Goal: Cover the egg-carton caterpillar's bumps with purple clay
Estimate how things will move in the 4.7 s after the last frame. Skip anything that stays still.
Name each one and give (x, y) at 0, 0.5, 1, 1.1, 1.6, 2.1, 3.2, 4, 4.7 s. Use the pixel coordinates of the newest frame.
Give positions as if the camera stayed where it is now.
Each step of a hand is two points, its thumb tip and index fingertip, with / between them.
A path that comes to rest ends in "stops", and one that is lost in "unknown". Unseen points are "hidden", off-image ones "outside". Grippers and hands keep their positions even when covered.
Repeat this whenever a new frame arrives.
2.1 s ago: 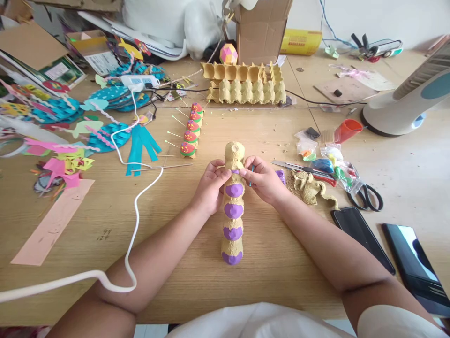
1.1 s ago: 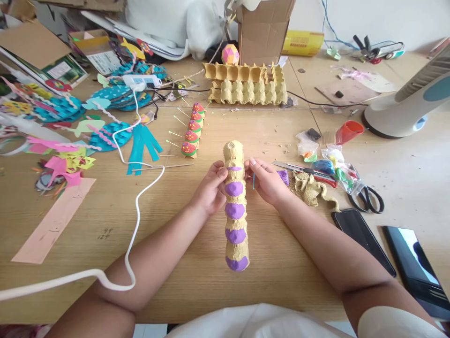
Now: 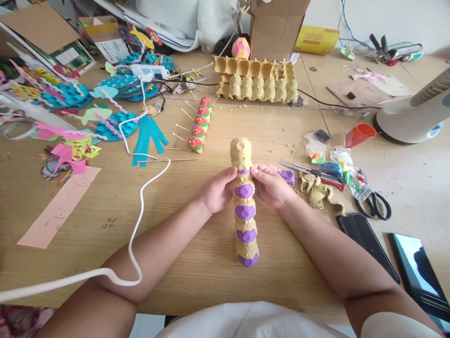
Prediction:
right hand: (251, 168)/(250, 173) (248, 168)/(248, 173) (246, 168)/(248, 177) (247, 167)/(249, 177) (247, 167)/(250, 177) (250, 169)/(249, 176) (248, 170)/(249, 175) (243, 173)/(249, 175) (246, 172)/(251, 177)

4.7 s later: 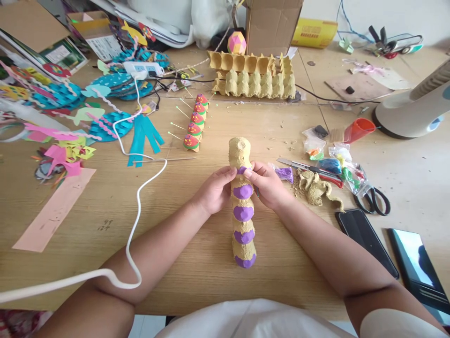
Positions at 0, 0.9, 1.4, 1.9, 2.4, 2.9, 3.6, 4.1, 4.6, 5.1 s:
right hand: (242, 171)/(249, 175) (240, 170)/(246, 178) (240, 172)/(243, 175) (238, 174)/(243, 174) (242, 171)/(244, 174) (244, 171)/(247, 174) (245, 173)/(243, 172) (238, 176)/(242, 174) (234, 176)/(241, 178) (241, 168)/(250, 178)

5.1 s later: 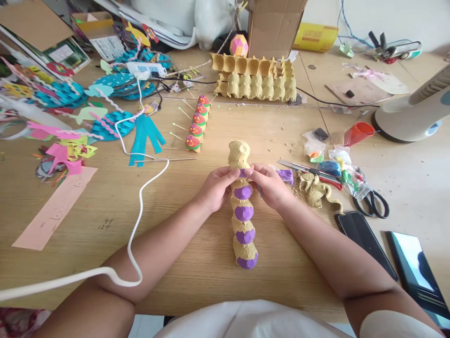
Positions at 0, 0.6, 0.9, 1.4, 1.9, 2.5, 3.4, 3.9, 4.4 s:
right hand: (242, 169)/(250, 179) (243, 167)/(248, 177) (240, 173)/(247, 179) (243, 170)/(250, 180) (247, 168)/(247, 178) (248, 169)/(248, 179) (247, 172)/(249, 180) (247, 169)/(247, 179) (252, 165)/(246, 173)

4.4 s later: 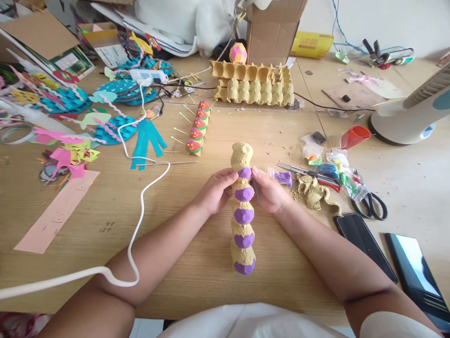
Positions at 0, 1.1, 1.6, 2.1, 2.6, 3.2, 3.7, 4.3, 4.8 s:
right hand: (251, 168)/(246, 176) (246, 172)/(246, 181) (250, 169)/(244, 178) (248, 172)/(247, 179) stops

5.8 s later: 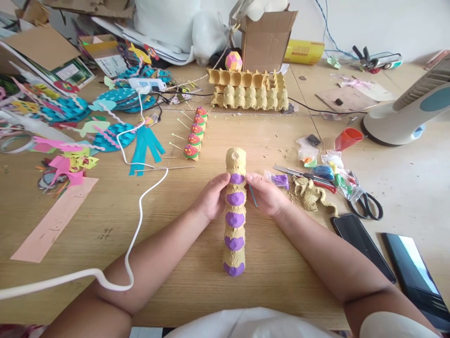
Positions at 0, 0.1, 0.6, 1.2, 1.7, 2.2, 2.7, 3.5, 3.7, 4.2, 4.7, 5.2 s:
egg-carton caterpillar with purple clay: (236, 211) (235, 212) (241, 208) (239, 208) (234, 211) (226, 219) (227, 219) (224, 214) (224, 215) (223, 216) (223, 218) (227, 218)
thin blue sculpting tool: (253, 195) (254, 198) (253, 184) (252, 169) (262, 170) (257, 173) (256, 172) (259, 173) (257, 181) (255, 181) (256, 182) (257, 184)
right hand: (244, 176)/(240, 182) (243, 177)/(242, 183) (237, 181)/(239, 181) (238, 181)/(240, 182) (241, 182)/(242, 167) (239, 186)/(232, 174) (237, 187)/(234, 176) (253, 168)/(244, 169) (242, 180)/(240, 177) (239, 182)/(244, 184) (239, 181)/(246, 185) (240, 181)/(248, 187)

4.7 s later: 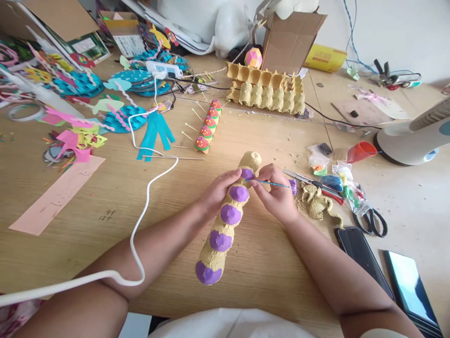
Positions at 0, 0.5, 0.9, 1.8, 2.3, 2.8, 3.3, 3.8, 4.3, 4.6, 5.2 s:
egg-carton caterpillar with purple clay: (230, 215) (234, 216) (234, 214) (245, 212) (246, 212) (242, 212) (244, 208) (247, 211) (248, 218) (254, 217) (250, 215)
thin blue sculpting tool: (268, 183) (269, 186) (270, 188) (268, 186) (268, 186) (282, 173) (272, 184) (273, 183) (272, 186) stops
left hand: (245, 167)/(249, 177) (245, 169)/(249, 177) (244, 169)/(249, 175) (244, 170)/(249, 175) (243, 169)/(249, 175) (242, 168)/(245, 176) (244, 169)/(248, 175) (250, 174)/(248, 175) (250, 176)/(244, 180) (245, 173)/(249, 176) (249, 173)/(249, 177)
right hand: (251, 180)/(257, 185) (252, 180)/(258, 187) (253, 182)/(260, 189) (251, 178)/(261, 187) (251, 179)/(261, 187) (275, 163)/(271, 166) (252, 176)/(254, 179) (253, 174)/(255, 179) (254, 175)/(255, 181) (255, 173)/(256, 180) (247, 180)/(253, 183)

